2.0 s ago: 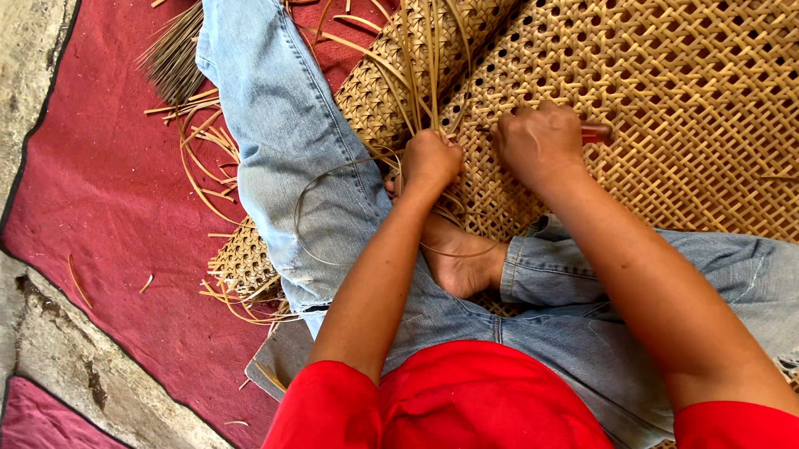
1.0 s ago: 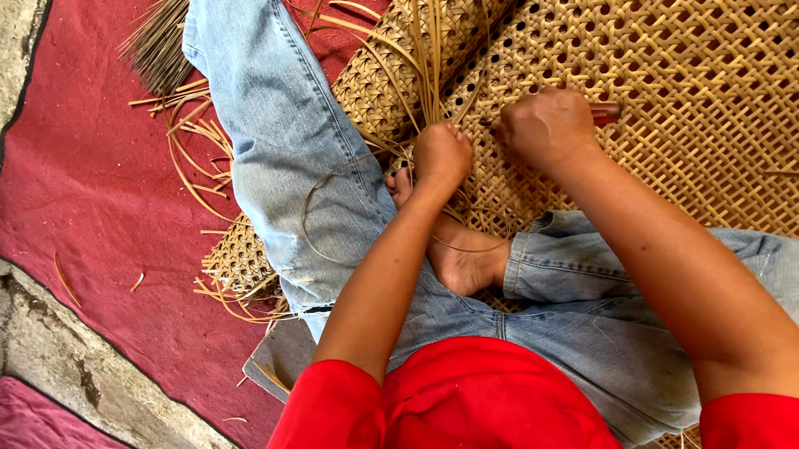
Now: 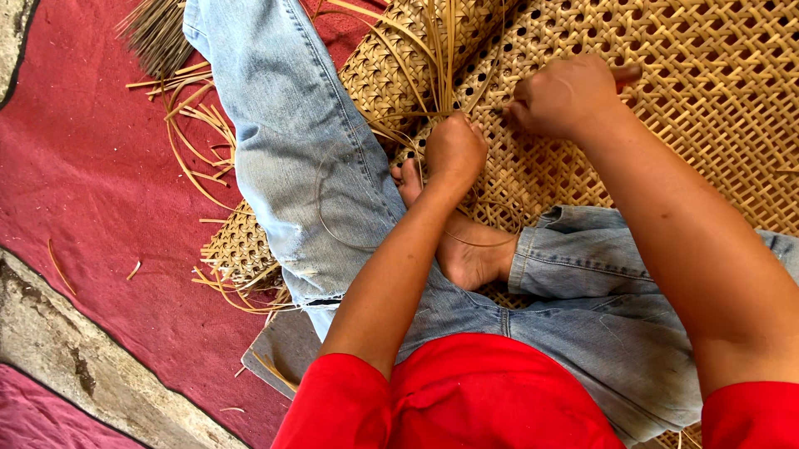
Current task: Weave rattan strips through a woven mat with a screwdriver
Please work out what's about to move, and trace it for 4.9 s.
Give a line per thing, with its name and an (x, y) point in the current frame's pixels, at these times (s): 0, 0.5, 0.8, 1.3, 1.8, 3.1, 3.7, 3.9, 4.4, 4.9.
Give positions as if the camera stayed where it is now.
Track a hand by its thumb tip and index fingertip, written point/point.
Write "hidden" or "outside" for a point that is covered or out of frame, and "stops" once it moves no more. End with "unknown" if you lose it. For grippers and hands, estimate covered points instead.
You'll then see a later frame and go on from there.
red-handled screwdriver: (612, 77) (613, 98) (508, 97) (550, 113) (602, 122) (553, 112) (527, 97) (528, 96) (621, 78) (531, 99)
long thin rattan strip: (318, 206) (475, 244) (475, 237) (304, 137) (478, 240) (512, 127) (465, 239) (470, 239) (470, 232) (475, 237)
left hand: (476, 126)/(470, 133) (477, 128)/(469, 128) (462, 123)/(471, 121) (463, 129)/(471, 119) (476, 124)/(484, 120) (499, 137)/(489, 138) (481, 149)/(474, 163) (486, 143)/(479, 153) (481, 143)/(476, 150) (487, 131)/(497, 126)
right hand: (506, 105)/(540, 113) (506, 110)/(529, 113) (497, 111)/(511, 117) (526, 127)/(534, 118) (561, 124)/(570, 128) (524, 120)/(527, 119) (489, 125)/(537, 121) (497, 119)/(534, 113) (523, 107)/(554, 115) (522, 104)/(534, 110)

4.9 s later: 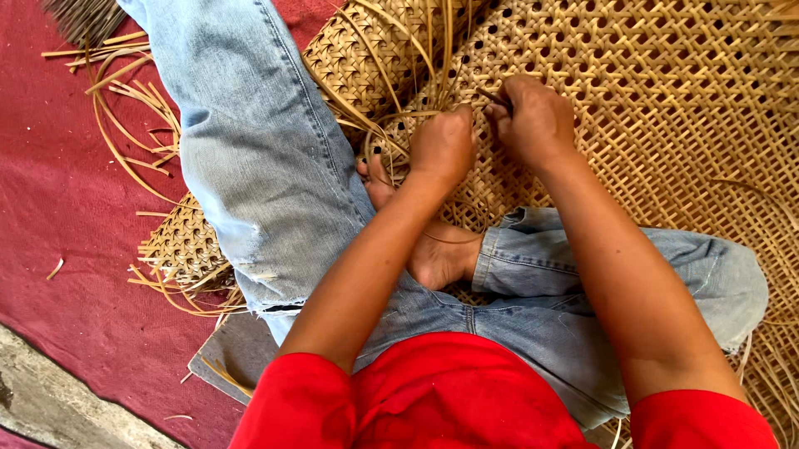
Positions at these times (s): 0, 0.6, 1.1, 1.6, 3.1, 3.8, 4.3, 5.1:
red-handled screwdriver: (502, 102) (542, 138) (596, 125) (770, 155) (684, 109) (598, 127) (552, 121) (518, 133)
long thin rattan strip: (443, 239) (462, 110) (502, 111) (626, 108) (566, 110) (688, 124) (515, 127) (457, 118)
left hand: (457, 132)/(467, 127) (425, 143)/(418, 149) (386, 156)/(363, 167) (445, 126)/(458, 116) (451, 134)/(442, 129) (570, 162)/(512, 169) (498, 149)/(493, 152) (474, 140)/(477, 155)
right hand: (493, 106)/(505, 114) (545, 92)/(549, 96) (629, 84)/(623, 76) (765, 88)/(788, 77) (645, 107)/(654, 120) (578, 139)/(573, 138) (528, 136)/(529, 134) (501, 141)/(506, 125)

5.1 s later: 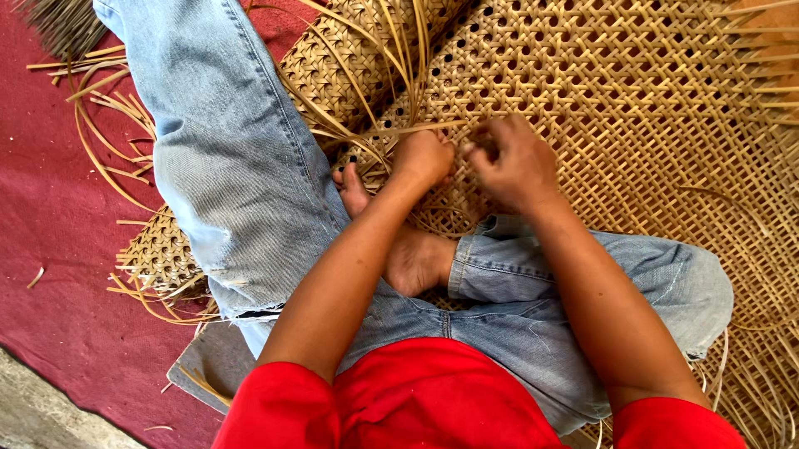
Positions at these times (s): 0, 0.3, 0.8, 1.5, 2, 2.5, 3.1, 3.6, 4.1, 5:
red-handled screwdriver: (487, 140) (586, 140) (596, 128) (589, 127) (518, 110) (628, 138) (560, 113) (575, 106) (780, 137) (665, 110)
long thin rattan strip: (431, 126) (426, 132) (430, 130) (521, 128) (441, 137) (456, 145) (478, 131) (516, 120) (612, 114) (577, 112)
left hand: (448, 147)/(451, 162) (449, 145)/(451, 150) (467, 129)/(467, 138) (478, 163)/(497, 123) (475, 161)/(462, 167) (473, 153)/(468, 161) (493, 133)/(493, 148) (434, 166)/(428, 173) (476, 120)/(467, 125) (468, 133)/(465, 124)
right hand: (470, 148)/(476, 132) (503, 132)/(517, 131) (498, 123)/(518, 125) (556, 139)/(553, 138) (504, 133)/(512, 131) (532, 120)/(552, 123) (531, 119)/(557, 119) (557, 107)/(567, 116) outside (660, 110)/(647, 109)

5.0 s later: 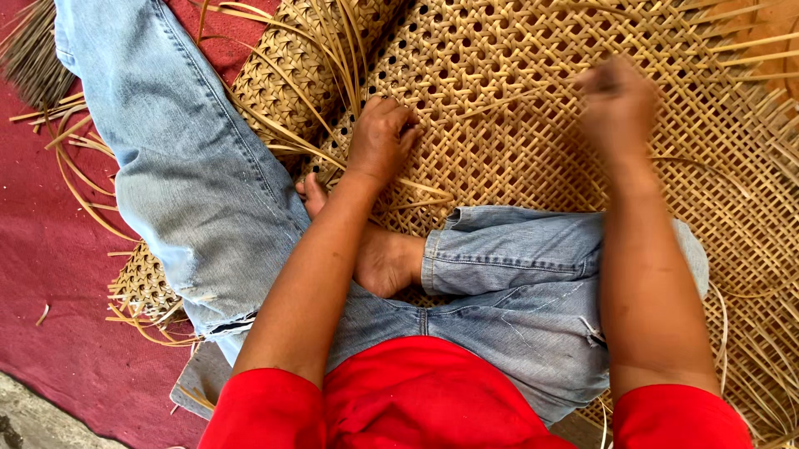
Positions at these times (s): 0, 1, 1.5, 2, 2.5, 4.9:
red-handled screwdriver: (602, 85) (539, 114) (552, 95) (497, 110) (586, 117) (772, 209)
long thin rattan strip: (518, 97) (493, 132) (493, 118) (424, 116) (432, 123) (597, 101)
left hand: (418, 132)/(412, 123) (492, 155)/(482, 160) (451, 138)/(452, 147) (451, 152)/(448, 161) (460, 149)/(461, 157) (461, 164)/(466, 143)
right hand: (598, 85)/(584, 86) (511, 125)/(511, 125) (528, 108)/(529, 113) (482, 129)/(491, 128) (495, 110)/(519, 110) outside

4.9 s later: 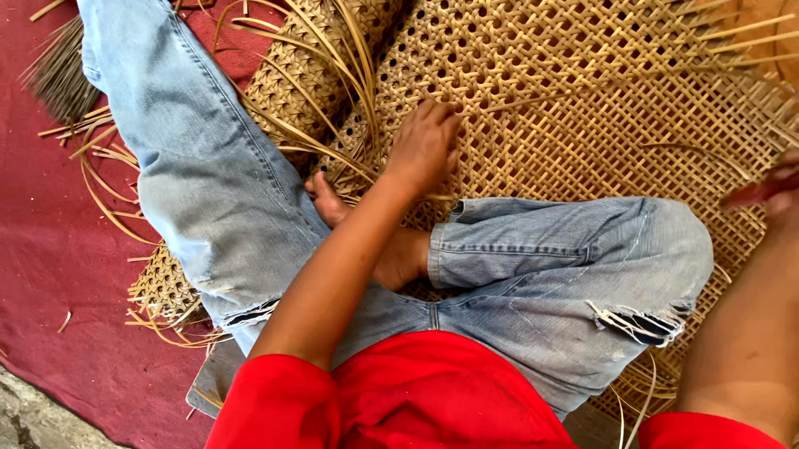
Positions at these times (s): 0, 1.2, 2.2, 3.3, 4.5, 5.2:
red-handled screwdriver: (772, 188) hidden (591, 135) (593, 102) (619, 127) (558, 87)
long thin rattan strip: (587, 87) (600, 105) (548, 98) (533, 117) (451, 101) (467, 94)
left hand: (459, 152)/(463, 131) (437, 208)/(437, 145) (443, 208)/(442, 143) (505, 140)/(500, 140) (482, 129)/(479, 141) (499, 110)/(500, 129)
right hand: outside (577, 413)/(591, 408) (579, 137)/(594, 97) (572, 112)/(570, 119) (541, 102)/(550, 105) (533, 88)/(547, 98)

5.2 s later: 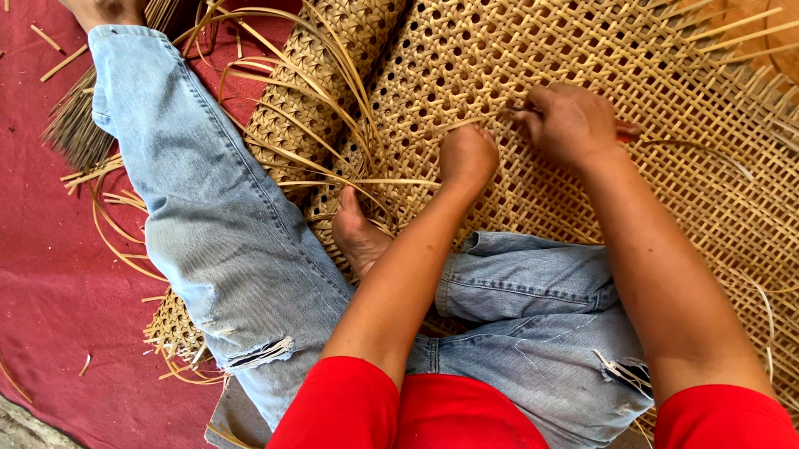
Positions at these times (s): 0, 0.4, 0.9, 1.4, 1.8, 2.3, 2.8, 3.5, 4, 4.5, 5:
red-handled screwdriver: (544, 111) (542, 112) (535, 108) (544, 99) (631, 115) (634, 90) (545, 105) (754, 93) (574, 115) (567, 107) (562, 106)
long thin rattan strip: (456, 123) (450, 119) (445, 124) (452, 123) (453, 133) (454, 130) (517, 112) (592, 95) (527, 111) (532, 112) (526, 116)
left hand: (488, 136)/(492, 155) (497, 161)/(485, 143) (503, 145)/(501, 142) (502, 138)/(497, 150) (509, 131)/(503, 147) (511, 125)/(507, 142) (507, 132)/(502, 117) (499, 123)/(495, 122) (496, 132)/(489, 122) stops
right hand: (519, 114)/(535, 122) (536, 133)/(544, 130) (520, 123)/(525, 122) (507, 120)/(540, 120) (548, 103)/(561, 112) (539, 104)/(556, 107) (538, 111)/(544, 121) outside (567, 122)/(575, 118) (556, 115)/(573, 109) (554, 115)/(563, 109)

